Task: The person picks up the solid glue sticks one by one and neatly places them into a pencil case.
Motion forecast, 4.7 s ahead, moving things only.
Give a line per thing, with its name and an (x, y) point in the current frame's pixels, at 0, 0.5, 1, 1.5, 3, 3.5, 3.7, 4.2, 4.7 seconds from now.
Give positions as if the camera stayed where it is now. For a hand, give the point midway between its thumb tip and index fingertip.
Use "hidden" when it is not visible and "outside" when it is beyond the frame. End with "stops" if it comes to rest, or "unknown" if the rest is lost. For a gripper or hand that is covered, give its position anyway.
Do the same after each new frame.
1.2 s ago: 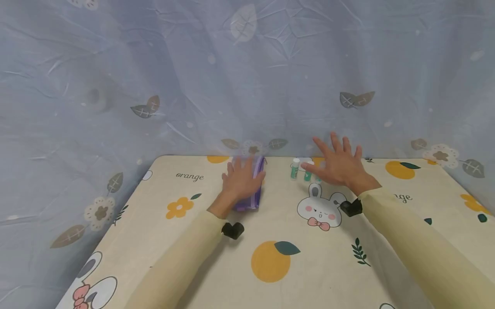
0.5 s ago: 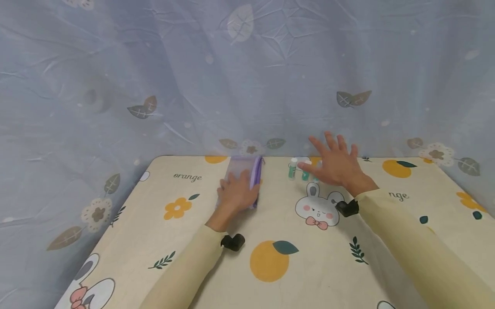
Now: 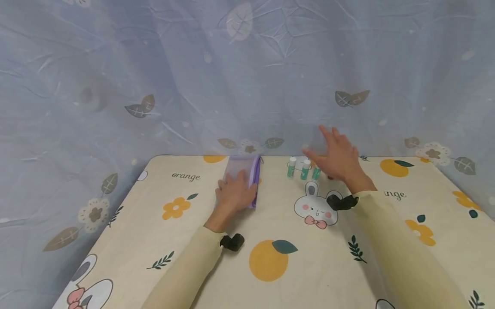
right hand: (310, 137) (333, 127) (348, 132) (351, 139) (342, 153) (342, 154) (343, 154) (343, 155) (345, 159)

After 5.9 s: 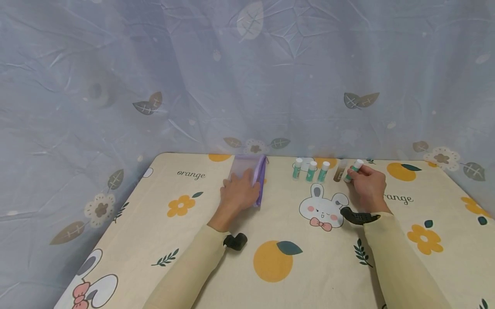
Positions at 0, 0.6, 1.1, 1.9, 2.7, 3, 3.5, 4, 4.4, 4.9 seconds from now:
green glue stick with white cap: (354, 170) (357, 168) (360, 162) (363, 151) (361, 141) (357, 141) (347, 141) (335, 139) (322, 137) (307, 136)
right hand: (352, 167) (355, 164) (357, 158) (360, 148) (355, 137) (353, 137) (343, 138) (332, 138) (318, 136) (304, 135)

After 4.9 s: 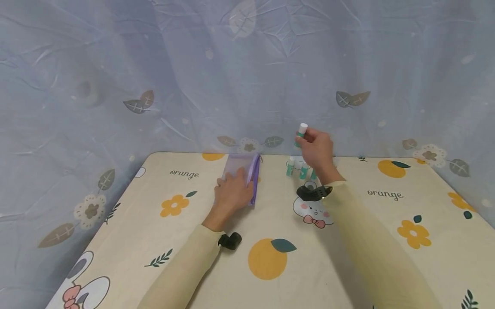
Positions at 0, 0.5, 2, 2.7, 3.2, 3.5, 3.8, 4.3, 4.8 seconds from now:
green glue stick with white cap: (300, 135) (292, 137) (273, 138) (271, 141) (268, 147) (268, 151) (268, 154) (267, 158) (267, 160)
right hand: (297, 134) (288, 136) (269, 136) (268, 138) (264, 144) (264, 148) (264, 151) (264, 155) (264, 156)

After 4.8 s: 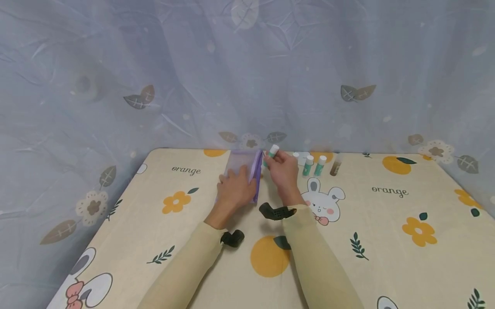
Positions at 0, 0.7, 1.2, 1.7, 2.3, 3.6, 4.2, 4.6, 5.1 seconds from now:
green glue stick with white cap: (270, 156) (269, 158) (265, 164) (259, 169) (259, 171) (240, 169) stops
right hand: (267, 152) (266, 154) (262, 162) (256, 167) (256, 168) (254, 173) (255, 172) (259, 171) (264, 165)

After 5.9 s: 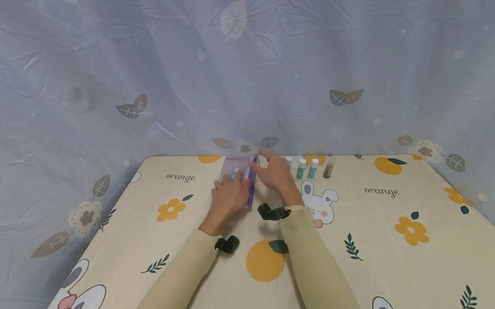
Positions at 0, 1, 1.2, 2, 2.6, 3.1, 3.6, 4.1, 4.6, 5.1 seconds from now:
right hand: (254, 156) (262, 146) (264, 144) (283, 140) (301, 136) (315, 136) (329, 136) (338, 137) (339, 139) (335, 144)

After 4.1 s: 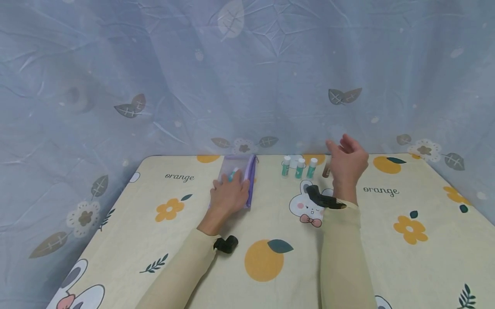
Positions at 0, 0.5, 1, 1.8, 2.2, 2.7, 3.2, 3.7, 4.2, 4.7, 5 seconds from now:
right hand: (337, 136) (338, 139) (334, 144) (331, 152) (329, 156) (328, 160) (328, 163) (326, 162) (326, 159) (325, 155) (326, 153)

